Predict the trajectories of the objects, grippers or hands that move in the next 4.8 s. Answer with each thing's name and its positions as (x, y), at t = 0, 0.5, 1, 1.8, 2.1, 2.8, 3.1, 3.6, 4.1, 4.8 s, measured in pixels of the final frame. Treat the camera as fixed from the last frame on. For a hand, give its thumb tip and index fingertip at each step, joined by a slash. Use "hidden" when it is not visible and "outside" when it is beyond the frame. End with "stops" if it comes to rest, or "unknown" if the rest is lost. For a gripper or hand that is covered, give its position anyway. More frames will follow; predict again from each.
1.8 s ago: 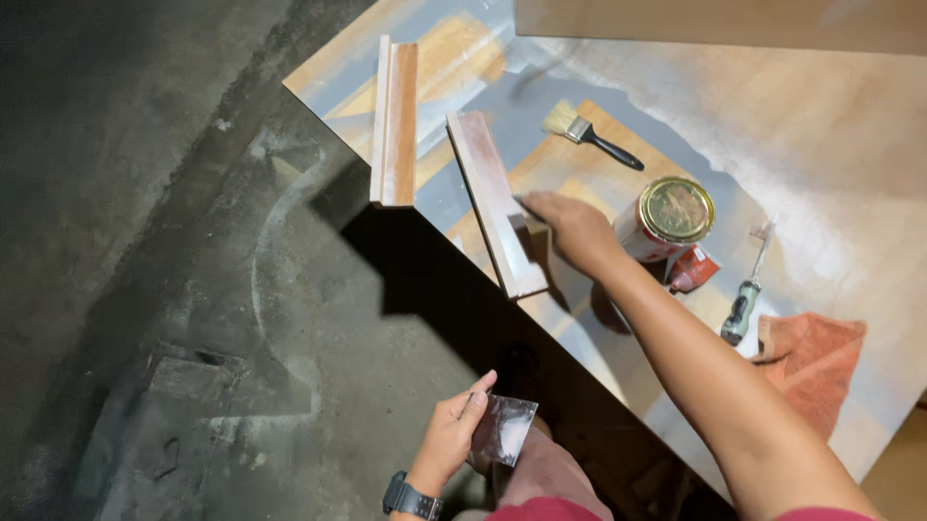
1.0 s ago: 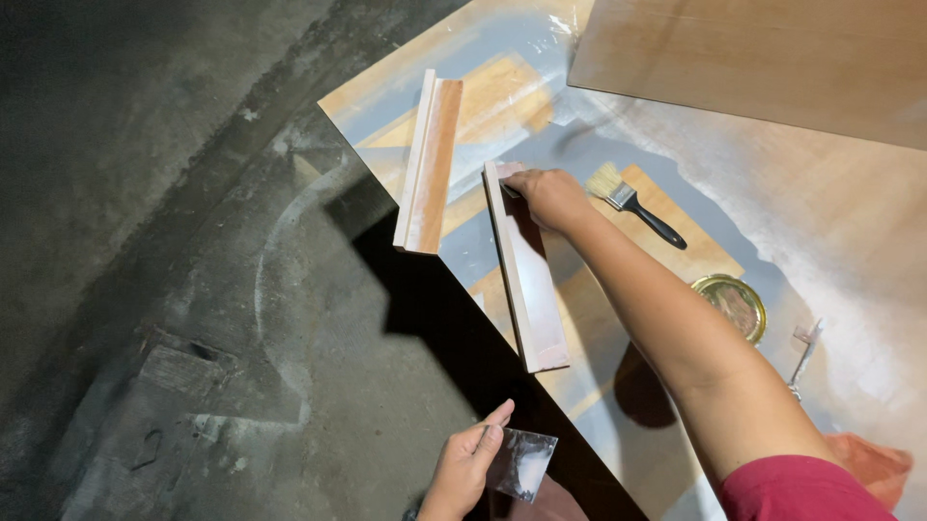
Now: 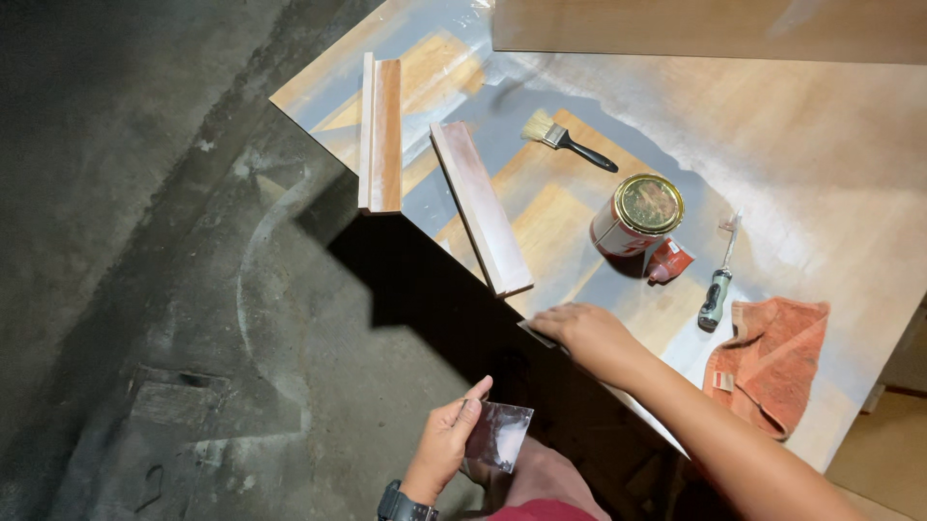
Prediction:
shiny square metal scraper blade: (498, 436) (460, 410) (466, 415) (469, 412) (472, 413) (478, 410) (461, 368) (459, 363) (436, 361) (471, 351)
dark square metal scraper blade: (539, 333) (594, 356) (557, 296) (550, 303) (537, 274) (564, 278) (501, 355) (531, 319) (523, 211) (463, 153)
left hand: (477, 400)/(475, 432) (425, 389)/(432, 387) (434, 389)/(460, 395) (439, 388)/(449, 413) (442, 389)/(448, 418) (446, 386)/(460, 411) (426, 362)/(453, 356) (425, 342)/(449, 346) (405, 334)/(429, 347) (439, 324)/(463, 326)
right hand: (557, 344)/(527, 326) (600, 367)/(587, 354) (596, 315)/(546, 284) (574, 313)/(540, 310) (571, 288)/(525, 269) (591, 290)/(547, 269) (544, 378)/(498, 356) (539, 319)/(535, 293) (538, 219)/(521, 202) (489, 161)/(453, 151)

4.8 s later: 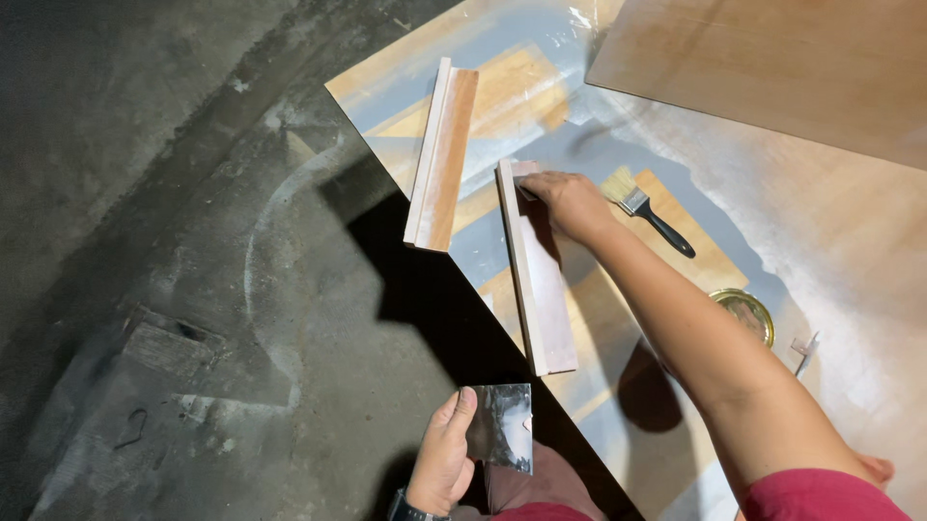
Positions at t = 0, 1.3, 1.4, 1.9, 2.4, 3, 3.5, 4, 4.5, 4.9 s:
shiny square metal scraper blade: (500, 426) (472, 495) (468, 492) (465, 497) (469, 496) (487, 478) (543, 445) (549, 433) (532, 422) (518, 438)
dark square metal scraper blade: (529, 188) (611, 427) (610, 428) (575, 352) (586, 375) (563, 229) (522, 166) (533, 221) (568, 351) (603, 406)
left hand: (470, 388)/(496, 393) (442, 461)/(469, 460) (435, 463)/(462, 458) (430, 467)/(457, 472) (435, 464)/(461, 472) (454, 444)/(479, 450) (535, 420)/(520, 444) (550, 422)/(531, 440) (538, 413)/(526, 409) (527, 420)/(511, 417)
right hand: (555, 204)/(518, 183) (644, 454)/(599, 418) (638, 457)/(601, 415) (613, 372)/(567, 347) (618, 394)/(570, 377) (599, 261)/(558, 224) (556, 180)/(519, 163) (560, 231)/(524, 216) (580, 361)/(552, 351) (634, 418)/(595, 405)

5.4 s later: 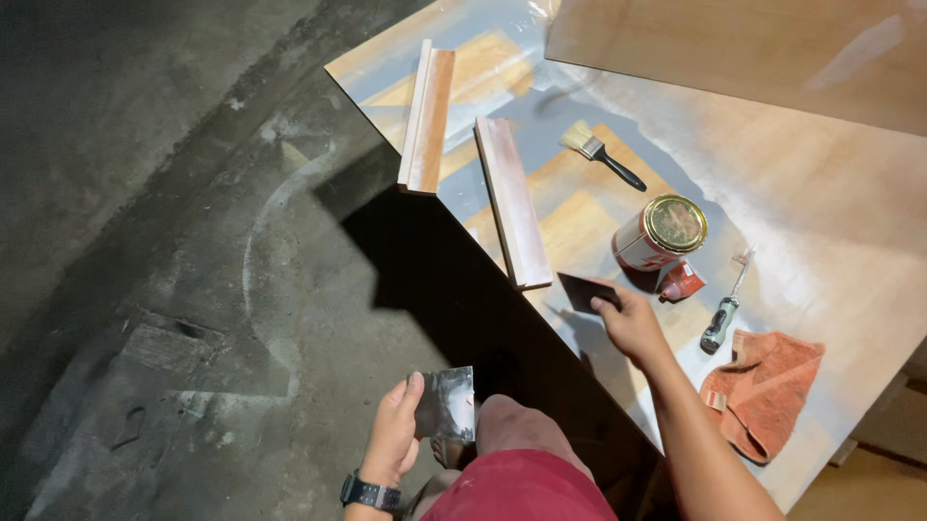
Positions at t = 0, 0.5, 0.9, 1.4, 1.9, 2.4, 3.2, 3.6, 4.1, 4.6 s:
shiny square metal scraper blade: (445, 404) (440, 378) (450, 385) (454, 381) (443, 360) (425, 317) (405, 225) (403, 178) (416, 160) (457, 148)
dark square metal scraper blade: (587, 294) (563, 279) (565, 283) (579, 308) (480, 359) (485, 286) (503, 190) (494, 174) (505, 143) (494, 100)
pale pink filler-coated wood molding: (513, 203) (513, 203) (513, 203) (513, 203) (513, 203) (515, 201) (534, 178) (552, 174) stops
left hand: (418, 376)/(420, 372) (410, 355)/(433, 363) (423, 361)/(442, 371) (432, 364)/(446, 362) (430, 348)/(434, 345) (401, 301)/(412, 295) (391, 205)/(399, 208) (397, 159)/(404, 165) (411, 139)/(418, 148) (448, 127)/(456, 136)
right hand: (595, 301)/(583, 281) (607, 306)/(563, 277) (606, 297)/(561, 279) (606, 328)/(575, 300) (506, 391)/(474, 372) (497, 292)/(498, 302) (510, 189)/(511, 191) (500, 171)/(498, 174) (511, 152)/(509, 137) (509, 107)/(494, 99)

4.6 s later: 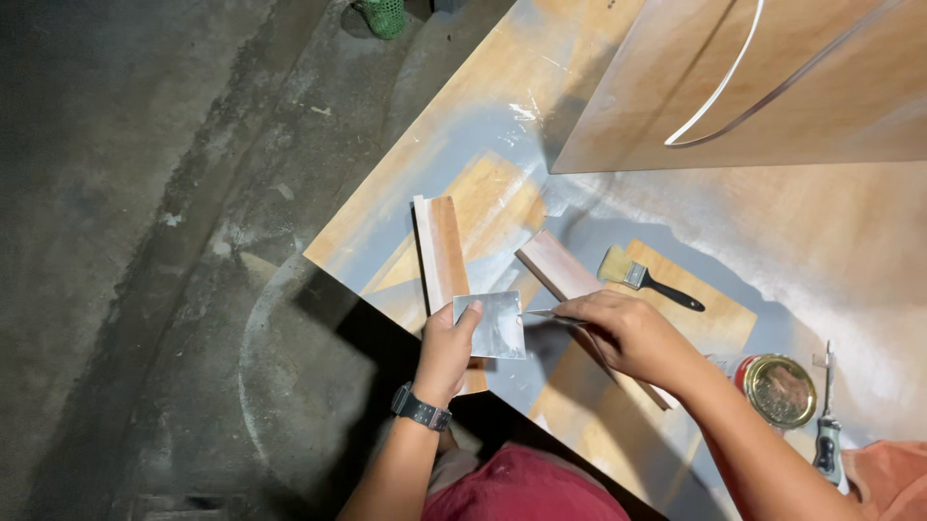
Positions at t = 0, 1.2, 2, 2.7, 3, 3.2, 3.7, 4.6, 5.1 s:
shiny square metal scraper blade: (491, 324) (570, 339) (581, 342) (579, 347) (580, 344) (580, 343) (584, 346) (569, 349) (566, 354)
dark square metal scraper blade: (550, 316) (560, 236) (549, 231) (540, 233) (543, 234) (547, 235) (560, 241) (549, 233) (536, 226)
left hand: (475, 304)/(483, 306) (564, 333)/(562, 335) (574, 338)/(560, 357) (573, 344)/(574, 348) (575, 341)/(573, 343) (574, 340)/(571, 347) (573, 343)/(572, 354) (563, 348)/(556, 356) (560, 350)/(557, 347)
right hand: (572, 322)/(550, 314) (603, 246)/(558, 238) (593, 231)/(544, 232) (577, 232)/(537, 247) (574, 240)/(537, 249) (580, 240)/(541, 249) (590, 248)/(554, 258) (572, 236)/(541, 247) (553, 232)/(531, 247)

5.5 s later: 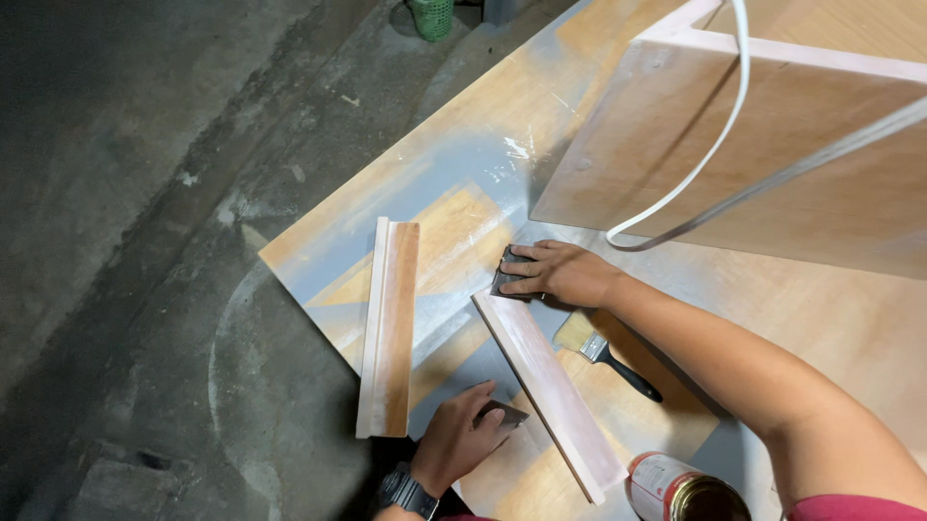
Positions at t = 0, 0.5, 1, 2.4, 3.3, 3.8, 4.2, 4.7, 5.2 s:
shiny square metal scraper blade: (504, 415) (507, 419) (509, 421) (485, 420) (451, 376) (440, 401) (409, 431) (421, 449) (419, 444)
dark square metal scraper blade: (516, 272) (520, 289) (513, 283) (548, 311) (520, 365) (481, 405) (515, 401) (484, 428) (468, 453)
left hand: (497, 413)/(496, 388) (499, 410)/(499, 399) (501, 412)/(500, 413) (482, 408)/(489, 395) (430, 360)/(438, 356) (420, 381)/(430, 377) (389, 407)/(407, 400) (409, 425)/(422, 429) (405, 415)/(419, 433)
right hand: (543, 288)/(503, 290) (540, 301)/(506, 304) (522, 299)/(495, 292) (571, 335)/(542, 305) (539, 391)/(517, 355) (517, 439)/(479, 410) (521, 410)/(513, 394) (506, 437)/(478, 426) (480, 455)/(461, 446)

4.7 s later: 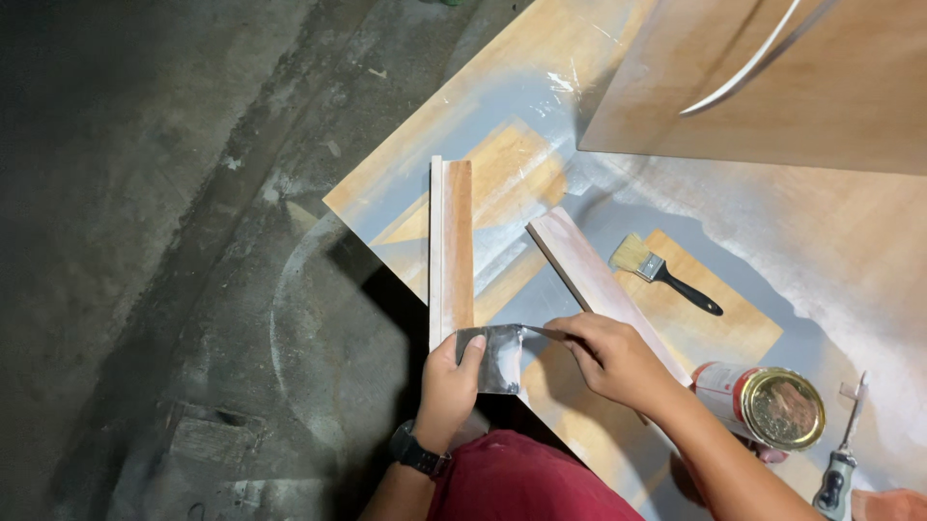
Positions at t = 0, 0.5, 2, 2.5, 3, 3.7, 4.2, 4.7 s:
shiny square metal scraper blade: (491, 359) (488, 354) (475, 373) (506, 371) (492, 364) (468, 388) (477, 399) (478, 400)
dark square metal scraper blade: (550, 333) (536, 357) (517, 397) (563, 413) (537, 428) (503, 406) (523, 395) (584, 391)
left hand: (479, 337)/(489, 343) (474, 329)/(487, 345) (467, 347)/(472, 364) (496, 346)/(505, 356) (473, 338)/(484, 341) (452, 370)/(471, 360) (456, 377)/(470, 365) (467, 368)/(475, 376)
right hand: (572, 339)/(545, 331) (548, 359)/(529, 351) (526, 399)/(528, 396) (575, 410)/(575, 407) (548, 425)/(540, 411) (535, 445)/(498, 414) (546, 427)/(519, 403) (591, 389)/(598, 367)

